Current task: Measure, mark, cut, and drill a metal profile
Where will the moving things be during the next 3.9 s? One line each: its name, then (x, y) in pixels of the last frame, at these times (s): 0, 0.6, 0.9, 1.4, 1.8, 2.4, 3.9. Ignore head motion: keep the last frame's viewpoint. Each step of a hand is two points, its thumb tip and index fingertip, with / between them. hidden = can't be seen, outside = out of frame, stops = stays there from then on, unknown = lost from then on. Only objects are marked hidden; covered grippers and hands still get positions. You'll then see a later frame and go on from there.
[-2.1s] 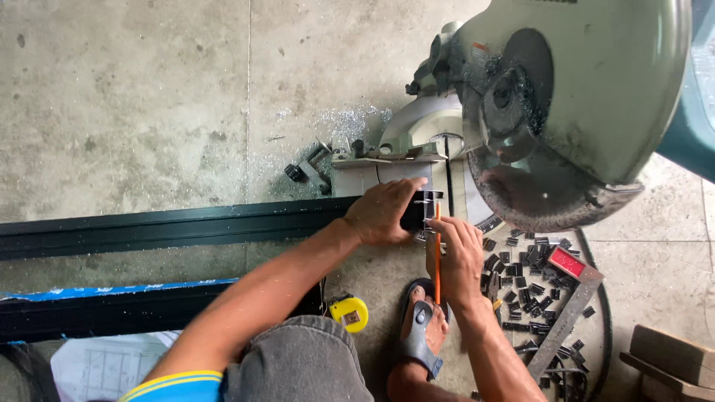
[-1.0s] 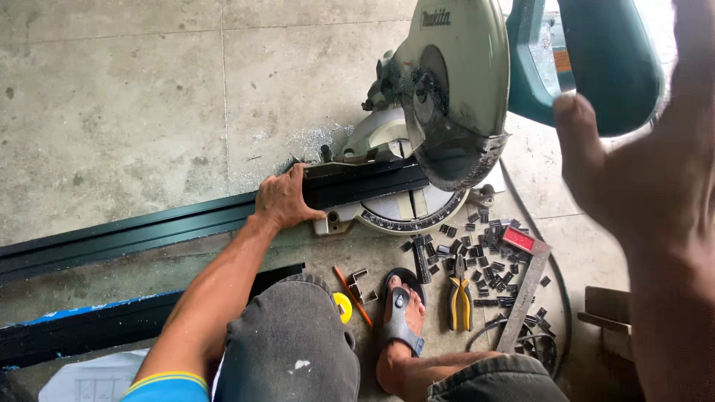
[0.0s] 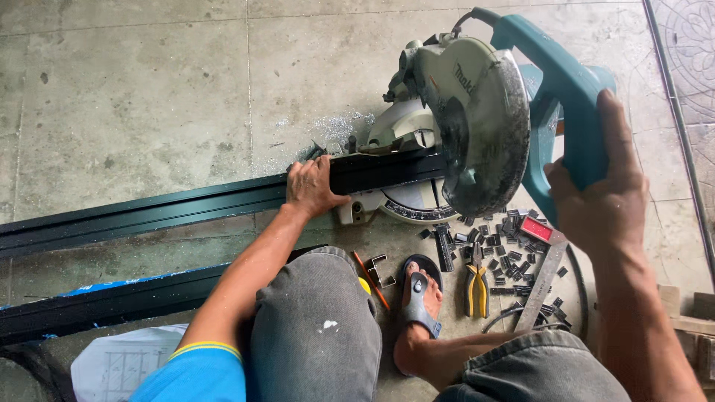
Makita miter saw head with teal handle: (497, 123) (488, 131) (488, 131) (487, 133) (487, 133) (489, 134) (497, 136)
right hand: (558, 171)/(611, 98) (544, 192)/(594, 136) (544, 193)/(593, 139) (542, 195)/(589, 141) (541, 196)/(589, 143) (542, 196)/(591, 145) (547, 199)/(591, 144)

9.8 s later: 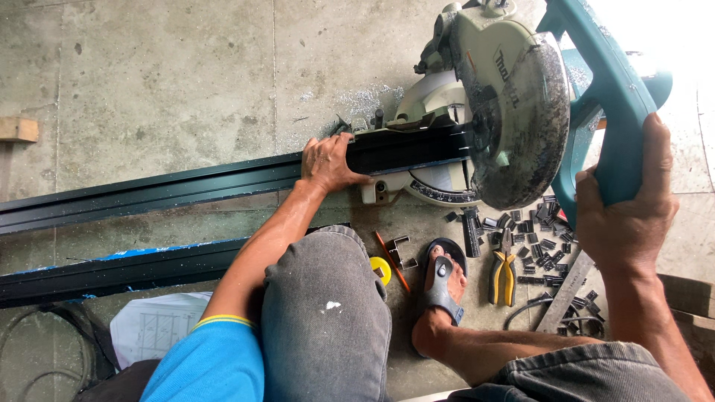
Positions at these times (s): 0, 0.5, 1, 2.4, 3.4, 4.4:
left hand: (376, 187)/(352, 146) (378, 188)/(352, 140) (380, 187)/(352, 135) (382, 186)/(355, 130) (382, 186)/(356, 131) (356, 190)/(330, 144)
right hand: (590, 181)/(658, 124) (589, 181)/(657, 125) (588, 181)/(657, 126) (589, 182)/(657, 126) (588, 181)/(658, 126) (605, 173)/(668, 110)

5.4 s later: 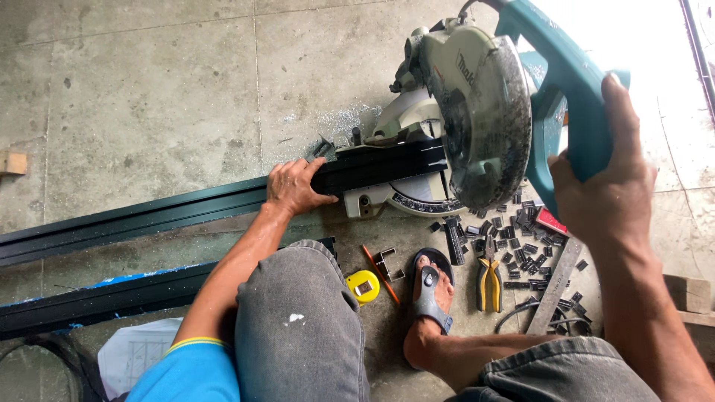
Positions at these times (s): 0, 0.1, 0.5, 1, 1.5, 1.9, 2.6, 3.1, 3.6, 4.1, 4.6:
long black aluminium profile: (221, 202) (221, 202) (211, 204) stops
right hand: (563, 164)/(615, 87) (559, 170)/(611, 97) (549, 179)/(601, 113) (547, 183)/(596, 121) stops

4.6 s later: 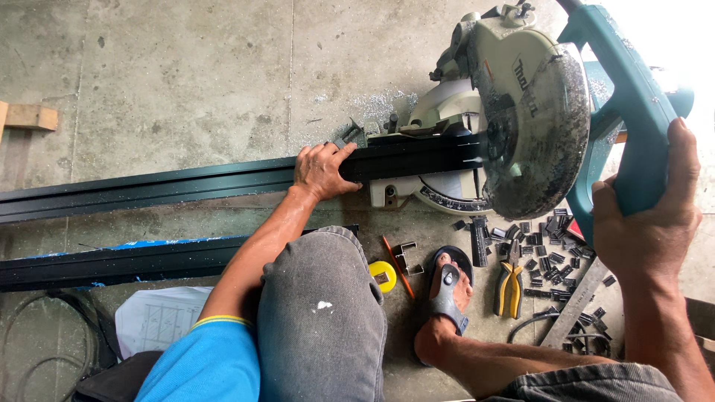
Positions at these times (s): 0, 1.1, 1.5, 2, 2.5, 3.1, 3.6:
left hand: (358, 193)/(354, 152) (359, 193)/(355, 152) (360, 193)/(355, 152) (362, 193)/(358, 152) (366, 192)/(362, 151) (374, 196)/(363, 149) (381, 194)/(363, 144)

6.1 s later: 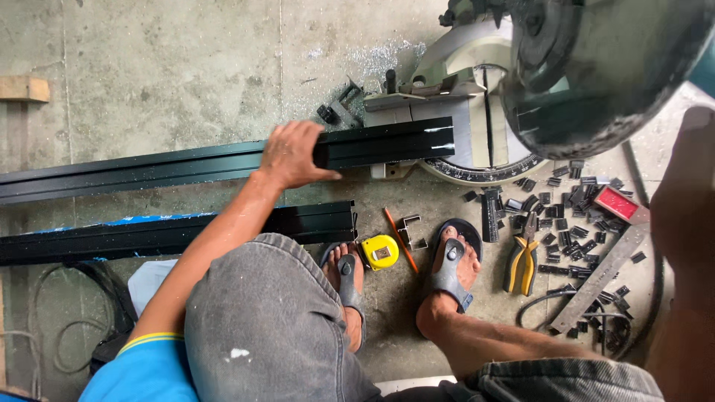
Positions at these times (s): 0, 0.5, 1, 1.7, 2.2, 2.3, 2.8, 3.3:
long black aluminium profile: (227, 162) (233, 154) (246, 149) (251, 143) (272, 142) (281, 142) (306, 144) (302, 143)
small aluminium profile offcut: (411, 232) (411, 232) (463, 144) (447, 141) (441, 145) stops
left hand: (342, 184)/(324, 136) (380, 175)/(364, 124) (447, 177)/(444, 108) (449, 161)/(446, 100) (446, 162)/(448, 106) (445, 163)/(448, 109) (450, 163)/(453, 116) (450, 163)/(453, 116)

